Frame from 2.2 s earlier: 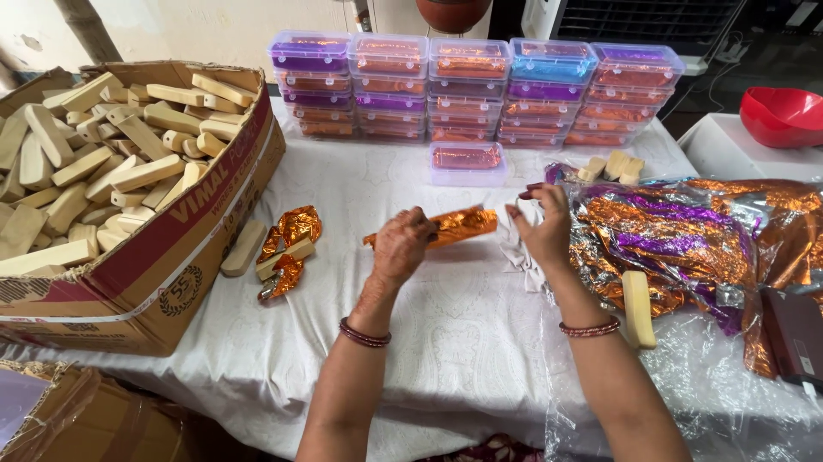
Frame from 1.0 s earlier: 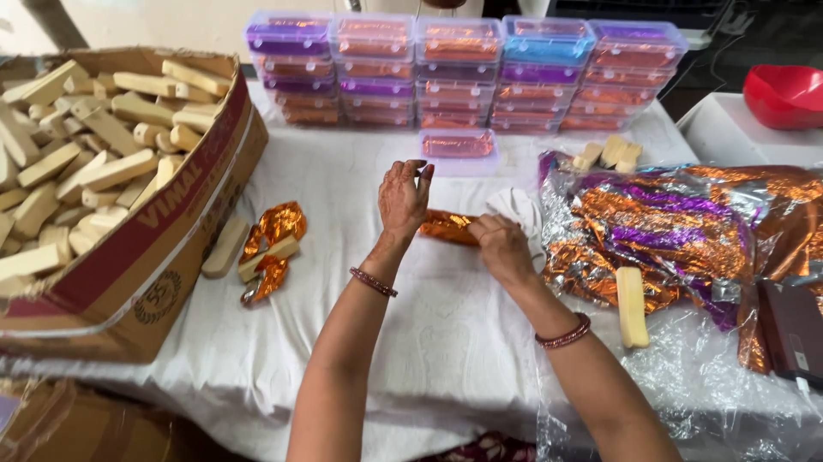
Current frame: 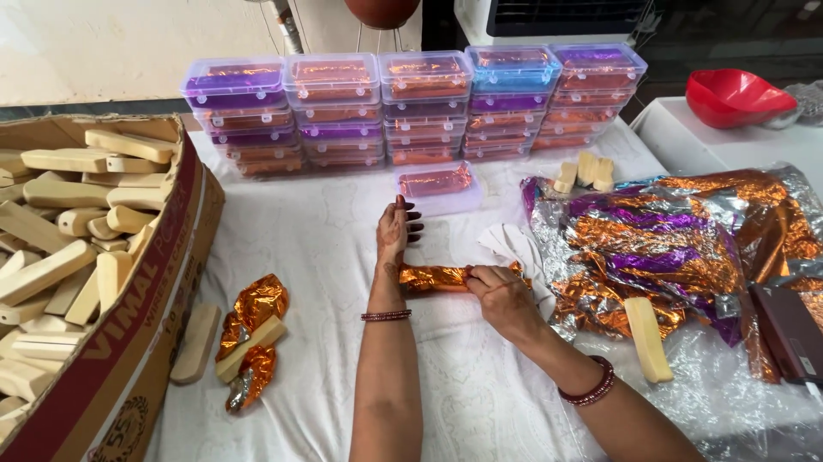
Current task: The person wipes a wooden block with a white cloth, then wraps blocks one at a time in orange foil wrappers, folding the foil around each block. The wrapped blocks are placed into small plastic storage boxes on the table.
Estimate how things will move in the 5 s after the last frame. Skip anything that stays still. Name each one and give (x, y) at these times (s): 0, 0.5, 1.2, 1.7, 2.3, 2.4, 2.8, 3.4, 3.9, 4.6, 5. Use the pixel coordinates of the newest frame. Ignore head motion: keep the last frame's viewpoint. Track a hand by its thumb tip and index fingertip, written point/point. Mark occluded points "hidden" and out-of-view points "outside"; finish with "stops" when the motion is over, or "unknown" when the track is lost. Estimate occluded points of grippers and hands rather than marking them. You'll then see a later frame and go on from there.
orange foil-wrapped bundle: (450, 277) (452, 244) (447, 192) (444, 193) (447, 197) (449, 202) (446, 207) stops
clear plastic lidded box: (437, 187) (437, 187) (437, 187) (437, 187) (437, 187) (437, 187) (437, 187) (437, 187) (442, 206) stops
left hand: (399, 197)/(410, 207) (388, 195)/(403, 177) (381, 194)/(387, 173) (381, 196)/(381, 172) (427, 216)/(422, 209) (431, 219)/(424, 211) (436, 225)/(429, 214) (431, 221)/(430, 214) (420, 221)/(419, 212) (386, 207)/(383, 198) (410, 218)/(400, 213)
right hand: (473, 287)/(470, 282) (485, 244)/(482, 246) (467, 192)/(457, 191) (466, 193)/(449, 192) (451, 198)/(447, 191) (451, 204)/(446, 196) (448, 214)/(442, 207) (485, 217)/(475, 207) (466, 222)/(477, 212) (475, 221)/(481, 208) (465, 232)/(462, 219)

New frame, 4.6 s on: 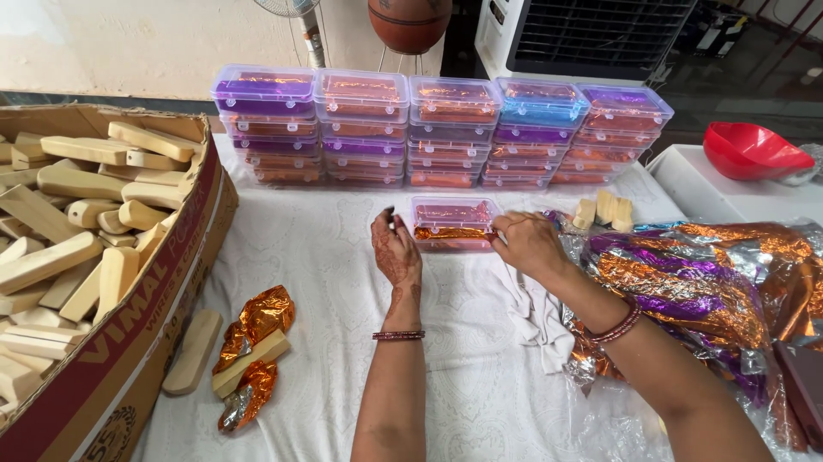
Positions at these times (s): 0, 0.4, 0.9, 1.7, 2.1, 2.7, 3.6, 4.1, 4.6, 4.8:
orange foil-wrapped bundle: (453, 231) (453, 231) (449, 222) (366, 106) (264, 66) (245, 61) stops
clear plastic lidded box: (454, 223) (456, 224) (449, 221) (354, 105) (256, 66) (245, 60) stops
pale wooden block: (49, 262) (49, 262) (49, 262) (49, 262) (49, 262) (49, 262) (13, 257) outside outside (121, 186)
left hand: (401, 222)/(398, 212) (423, 235)/(412, 229) (420, 221)/(410, 225) (384, 220)/(404, 219) (420, 213)/(423, 218) (425, 220)/(423, 217) (85, 156)/(72, 167) (45, 266)/(43, 236) (17, 206)/(3, 187) (90, 215)/(63, 192)
right hand: (489, 242)/(495, 230) (476, 253)/(474, 239) (488, 238)/(474, 235) (404, 123)/(389, 107) (296, 72)/(254, 51) (329, 164)/(297, 138) (444, 281)/(447, 273) stops

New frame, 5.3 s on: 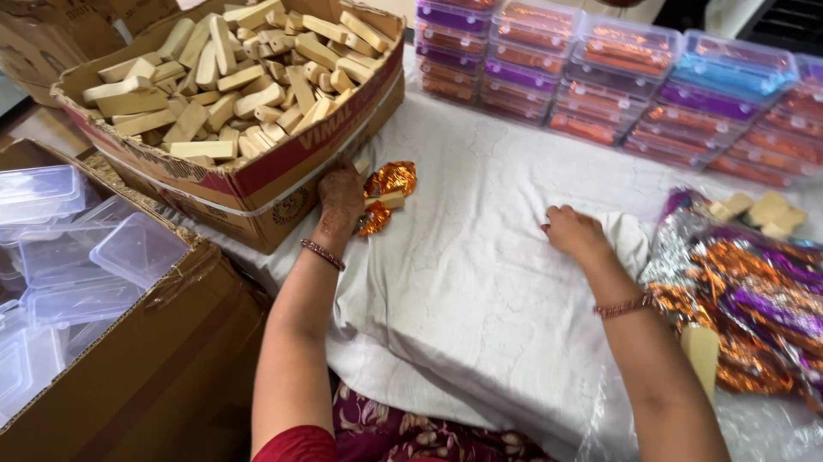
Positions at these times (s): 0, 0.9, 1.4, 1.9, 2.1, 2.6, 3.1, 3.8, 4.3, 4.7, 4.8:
white wiping cloth: (625, 240) (620, 234) (574, 220) (612, 220) (551, 210) (616, 217) (605, 214) (602, 210) (551, 225) (581, 214) (526, 223)
pale wooden block: (436, 112) (562, 193) (555, 201) (548, 208) (555, 213) (571, 227) (557, 243) (560, 239) (554, 226) (550, 215) (549, 196)
greyish wooden block: (359, 168) (573, 214) (585, 225) (613, 251) stops
left hand: (353, 180)/(340, 158) (552, 212)/(545, 179) (542, 193)/(556, 195) (538, 195)/(554, 190) (534, 196)/(552, 196) (576, 215)/(582, 209) (569, 215)/(578, 216) (567, 216)/(577, 215) (547, 206)/(569, 210) (552, 203)/(554, 195) (543, 200)/(543, 206)
right hand: (544, 221)/(551, 214) (620, 228)/(619, 216) (555, 214)/(564, 197) (618, 221)/(616, 205) (525, 248)/(529, 219) (617, 209)/(633, 189) (582, 219)/(594, 191) (582, 219)/(604, 188) (521, 253)/(534, 208) (581, 224)/(593, 195) (525, 249)/(532, 217)

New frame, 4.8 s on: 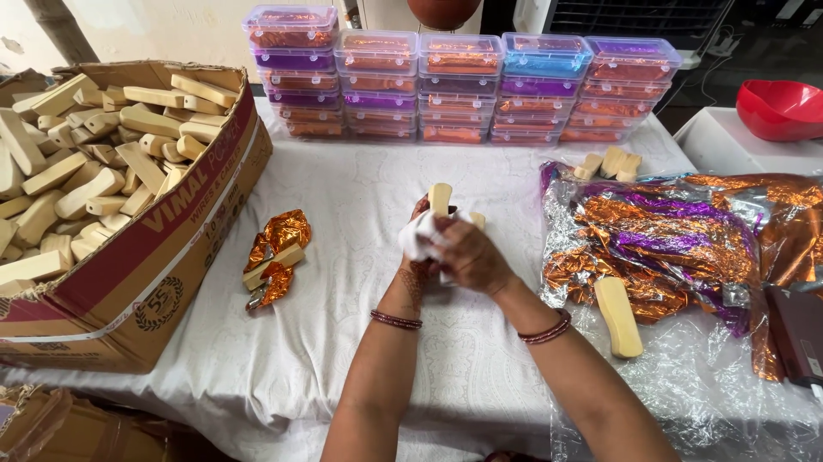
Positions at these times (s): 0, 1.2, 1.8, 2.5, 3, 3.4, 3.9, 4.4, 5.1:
white wiping cloth: (422, 236) (487, 210) (489, 200) (497, 208) (477, 212) (432, 228) (496, 206) (484, 208) (495, 218)
pale wooden block: (438, 205) (459, 231) (455, 228) (459, 228) (455, 244) (453, 210) (456, 231) (459, 242) (459, 235)
left hand: (435, 210)/(437, 215) (461, 216)/(466, 202) (446, 215)/(453, 202) (455, 218)/(459, 202) (454, 219)/(468, 221) (451, 220)/(457, 215) (456, 219)/(461, 208) (459, 220)/(467, 221) (459, 216)/(464, 212)
right hand: (432, 259)/(427, 229) (488, 207)/(496, 187) (496, 208)/(497, 184) (483, 211)/(486, 190) (464, 219)/(472, 193) (438, 241)/(431, 223) (486, 208)/(495, 186) (476, 210)/(480, 187) (497, 205)/(500, 188)

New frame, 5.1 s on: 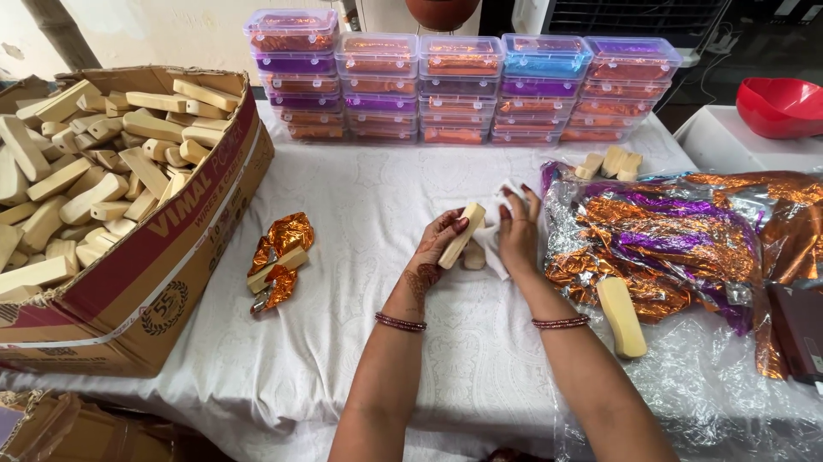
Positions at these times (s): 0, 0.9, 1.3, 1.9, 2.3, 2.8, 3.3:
white wiping cloth: (498, 218) (462, 229) (459, 212) (494, 195) (474, 213) (495, 190) (520, 187)
pale wooden block: (462, 236) (440, 226) (444, 241) (433, 214) (428, 225) (421, 239) (421, 239)
greyish wooden block: (473, 253) (473, 253) (473, 253) (473, 253) (472, 243) (468, 216) (478, 231)
left hand: (461, 217)/(466, 213) (432, 214)/(439, 200) (438, 221)/(447, 206) (448, 217)/(428, 195) (460, 233)/(451, 210) (452, 223)/(449, 209) (464, 228)/(471, 216)
right hand: (500, 205)/(502, 189) (456, 229)/(462, 203) (459, 228)/(459, 207) (486, 208)/(487, 198) (466, 232)/(476, 213) (485, 213)/(487, 191) (511, 199)/(524, 182)

